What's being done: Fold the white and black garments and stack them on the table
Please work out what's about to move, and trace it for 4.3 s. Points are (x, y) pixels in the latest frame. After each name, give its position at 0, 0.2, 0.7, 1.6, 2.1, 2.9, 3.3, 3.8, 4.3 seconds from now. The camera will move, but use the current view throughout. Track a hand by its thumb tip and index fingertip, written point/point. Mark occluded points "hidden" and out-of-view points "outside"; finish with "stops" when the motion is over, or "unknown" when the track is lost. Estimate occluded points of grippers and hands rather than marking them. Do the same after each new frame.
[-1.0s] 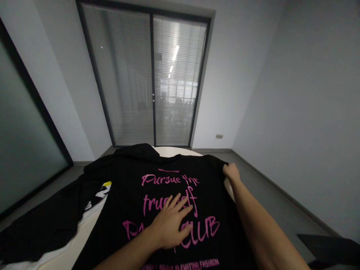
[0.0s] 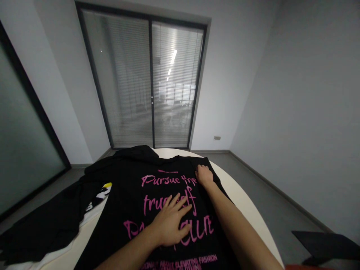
left hand: (189, 228)/(193, 206) (189, 228)/(193, 206) (190, 228)/(193, 206) (194, 215)/(190, 194) (178, 187)/(172, 176) (179, 190)/(175, 179) (180, 194)/(176, 181) (175, 188)/(174, 179) (176, 190)/(175, 179)
right hand: (196, 171)/(197, 170) (197, 169)/(197, 169) (212, 172)/(214, 172) (212, 172)/(215, 172) (212, 173)/(216, 175) (211, 172)/(214, 170) (209, 168)/(210, 164) (184, 187)/(182, 174) (184, 193)/(187, 189)

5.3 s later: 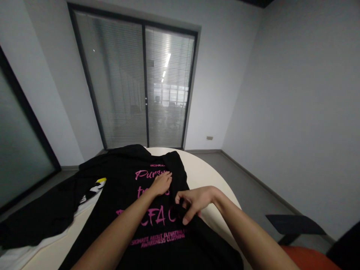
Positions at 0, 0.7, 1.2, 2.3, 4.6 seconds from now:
black T-shirt with pink lettering: (153, 212) (152, 213) (151, 212) (162, 205) (163, 211)
left hand: (171, 176)/(173, 174) (169, 181)/(167, 172) (177, 209)/(178, 193) (190, 206)/(189, 189) outside
right hand: (188, 231)/(176, 209) outside (184, 174)/(187, 179) (186, 164)/(186, 159) (185, 168)/(184, 165)

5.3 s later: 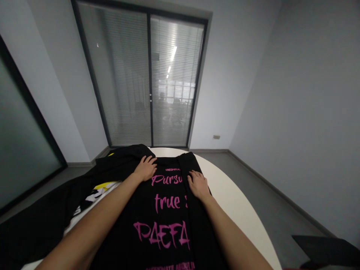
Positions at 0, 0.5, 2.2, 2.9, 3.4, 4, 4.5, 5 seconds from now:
left hand: (156, 169)/(157, 166) (151, 159)/(152, 153) (105, 156)/(99, 156) (148, 162)/(146, 154) (135, 187)/(136, 178) (128, 188)/(132, 184) stops
right hand: (189, 176)/(189, 172) (184, 177)/(185, 170) (185, 178)/(186, 172) (185, 178)/(186, 172) (185, 178)/(186, 172) (163, 165)/(164, 166) unknown

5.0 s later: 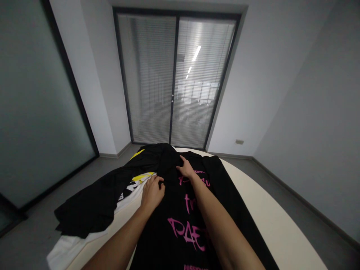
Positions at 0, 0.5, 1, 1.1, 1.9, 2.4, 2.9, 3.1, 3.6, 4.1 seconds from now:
black T-shirt with pink lettering: (191, 218) (193, 221) (193, 226) (193, 227) (195, 229) (192, 226) (192, 226) (193, 226) (205, 231) (213, 236)
left hand: (161, 184)/(163, 181) (159, 179)/(163, 174) (161, 182)/(159, 170) (161, 184)/(158, 170) (159, 179)/(161, 175) (160, 183)/(157, 181) (163, 199)/(158, 199) (164, 207)/(158, 206) (196, 233)/(190, 194) outside/(214, 232)
right hand: (178, 165)/(180, 155) (171, 176)/(173, 164) (172, 194)/(175, 181) (174, 195)/(176, 180) outside/(132, 248) (170, 199)/(167, 196) (157, 171)/(167, 164) (160, 175)/(169, 167) (191, 168)/(192, 157) (199, 180)/(196, 164)

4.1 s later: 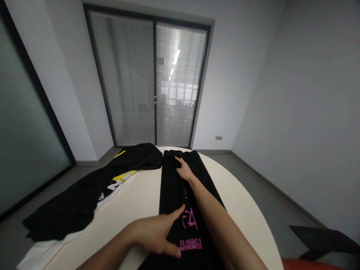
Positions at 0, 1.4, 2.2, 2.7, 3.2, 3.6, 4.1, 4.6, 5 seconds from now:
black T-shirt with pink lettering: (187, 213) (192, 216) (188, 203) (187, 203) (190, 213) stops
left hand: (177, 264)/(186, 208) (190, 226)/(190, 208) (178, 194)/(177, 181) (175, 190)/(176, 181) (166, 196)/(169, 189) (165, 196)/(168, 188) (165, 197)/(168, 189) (174, 235)/(189, 230) outside
right hand: (178, 171)/(176, 158) (185, 173)/(189, 167) (186, 167)/(191, 163) (187, 164)/(189, 162) (166, 223)/(169, 216) outside outside (200, 255)/(189, 248) (208, 259)/(196, 252)

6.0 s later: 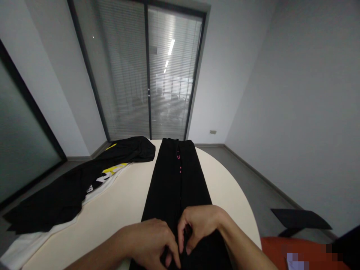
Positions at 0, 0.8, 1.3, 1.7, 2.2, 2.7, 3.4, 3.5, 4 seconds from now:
left hand: outside (164, 209)/(164, 211) (164, 225)/(154, 227) (166, 196)/(169, 191) (165, 198)/(169, 185) (165, 197)/(169, 184) (166, 200)/(170, 184) unknown
right hand: (188, 263)/(181, 254) (184, 261)/(171, 247) (179, 265)/(175, 264) unknown

